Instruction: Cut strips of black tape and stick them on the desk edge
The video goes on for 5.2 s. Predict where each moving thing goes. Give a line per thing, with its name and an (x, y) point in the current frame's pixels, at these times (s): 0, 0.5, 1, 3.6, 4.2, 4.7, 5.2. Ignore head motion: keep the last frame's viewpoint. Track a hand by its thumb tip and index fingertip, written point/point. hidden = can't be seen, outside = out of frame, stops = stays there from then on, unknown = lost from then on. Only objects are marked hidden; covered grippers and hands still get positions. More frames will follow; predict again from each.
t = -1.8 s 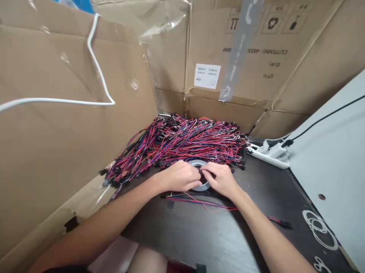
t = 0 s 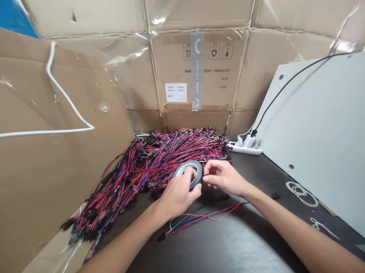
roll of black tape: (189, 175) (192, 179) (191, 180) (191, 185) stops
left hand: (197, 184)/(197, 182) (198, 183)/(194, 192) (198, 181)/(189, 192) outside outside outside (227, 262)/(233, 267)
right hand: (201, 180)/(208, 177) (200, 189)/(209, 183) (198, 184)/(209, 182) unknown

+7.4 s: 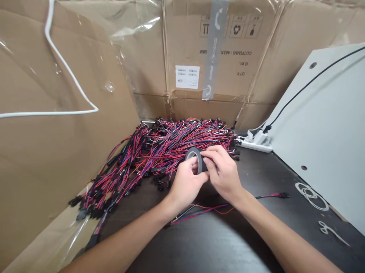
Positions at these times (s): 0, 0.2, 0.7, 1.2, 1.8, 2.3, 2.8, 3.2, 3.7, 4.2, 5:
roll of black tape: (194, 162) (197, 161) (198, 163) (198, 164) (197, 165) (197, 166) (192, 171) (193, 172) (197, 172) (197, 173) (195, 170)
left hand: (214, 176)/(215, 164) (213, 175)/(214, 166) (214, 175)/(212, 171) (212, 174)/(212, 171) (210, 176)/(211, 171) (211, 179)/(212, 172) (202, 186)/(204, 180) (201, 192)/(198, 190) (209, 184)/(203, 180) stops
right hand: (210, 159)/(199, 158) (209, 154)/(202, 157) (208, 153)/(207, 155) (208, 152)/(207, 156) (208, 153)/(208, 158) (209, 154)/(209, 158) (204, 158)/(204, 163) (207, 163)/(207, 168) (212, 163)/(212, 168) stops

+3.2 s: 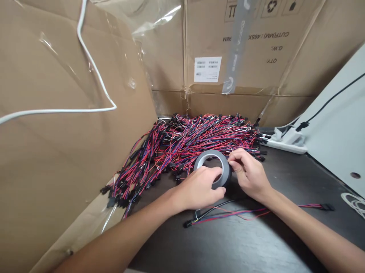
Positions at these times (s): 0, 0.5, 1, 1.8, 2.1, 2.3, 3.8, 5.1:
roll of black tape: (212, 168) (217, 169) (217, 169) (215, 166) (216, 165) (220, 164) (208, 156) (210, 160)
left hand: (223, 190)/(219, 188) (231, 182)/(223, 178) (230, 181)/(222, 177) (230, 183)/(223, 179) (229, 179)/(223, 181) (231, 177)/(228, 176) (221, 168)/(228, 164) (221, 169)/(223, 161)
right hand: (230, 160)/(230, 165) (235, 160)/(235, 165) (233, 162)/(233, 168) (233, 162)/(233, 165) (234, 160)/(234, 164) (237, 159)/(236, 163) (234, 161)/(233, 165) (232, 167)/(233, 177)

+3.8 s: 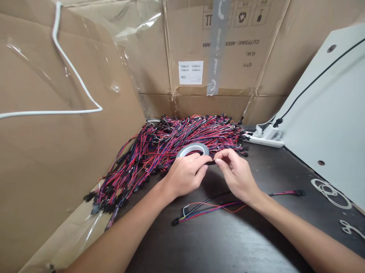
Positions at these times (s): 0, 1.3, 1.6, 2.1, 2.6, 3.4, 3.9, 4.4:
roll of black tape: (193, 155) (195, 159) (194, 158) (194, 160) (195, 162) (198, 164) stops
left hand: (205, 166)/(212, 162) (205, 167)/(208, 159) (205, 165)/(200, 173) (204, 164)/(200, 176) (203, 165)/(194, 175) stops
right hand: (217, 159)/(216, 162) (214, 164)/(216, 173) (215, 166)/(214, 173) (214, 165)/(213, 172) (217, 170)/(212, 177) (214, 164)/(215, 174) (211, 169)/(215, 178) (211, 169)/(216, 179)

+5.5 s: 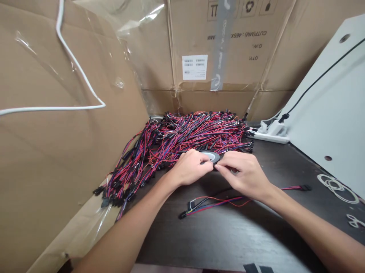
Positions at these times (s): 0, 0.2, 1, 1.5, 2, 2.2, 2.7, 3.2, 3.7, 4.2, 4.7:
black tape strip: hidden hidden (224, 159) (220, 165) (218, 164) (222, 185) (236, 272) outside (242, 270) (242, 270) hidden
left hand: (209, 165)/(200, 171) (209, 164)/(201, 172) (210, 168)/(207, 171) (219, 166)/(219, 166) (213, 164)/(213, 168) (219, 173)/(219, 177) (233, 268)/(241, 272) (231, 268)/(243, 268) (233, 262)/(247, 265) (234, 261)/(246, 264) (232, 266)/(247, 266)
right hand: (218, 163)/(220, 172) (214, 185)/(217, 201) (230, 164)/(221, 160) (224, 167)/(215, 167) (224, 165)/(213, 156) (228, 161)/(218, 159) (219, 167)/(212, 167) stops

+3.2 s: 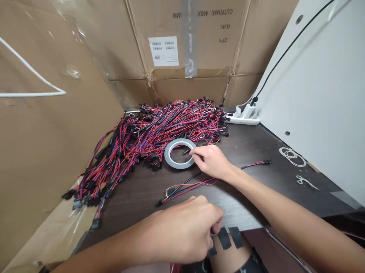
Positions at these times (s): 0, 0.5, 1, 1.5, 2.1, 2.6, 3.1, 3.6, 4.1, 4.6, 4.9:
black tape strip: (212, 244) (212, 237) (213, 237) hidden hidden (209, 241) (209, 241) (209, 244) hidden hidden hidden
left hand: (203, 238)/(214, 235) (206, 233)/(217, 232) (207, 232)/(217, 232) (205, 236)/(217, 233) (205, 234)/(216, 231) (211, 243)/(207, 230) (214, 245)/(204, 225) (224, 242)/(212, 230) (231, 249)/(229, 241) (234, 245)/(232, 242) (230, 247)/(229, 241)

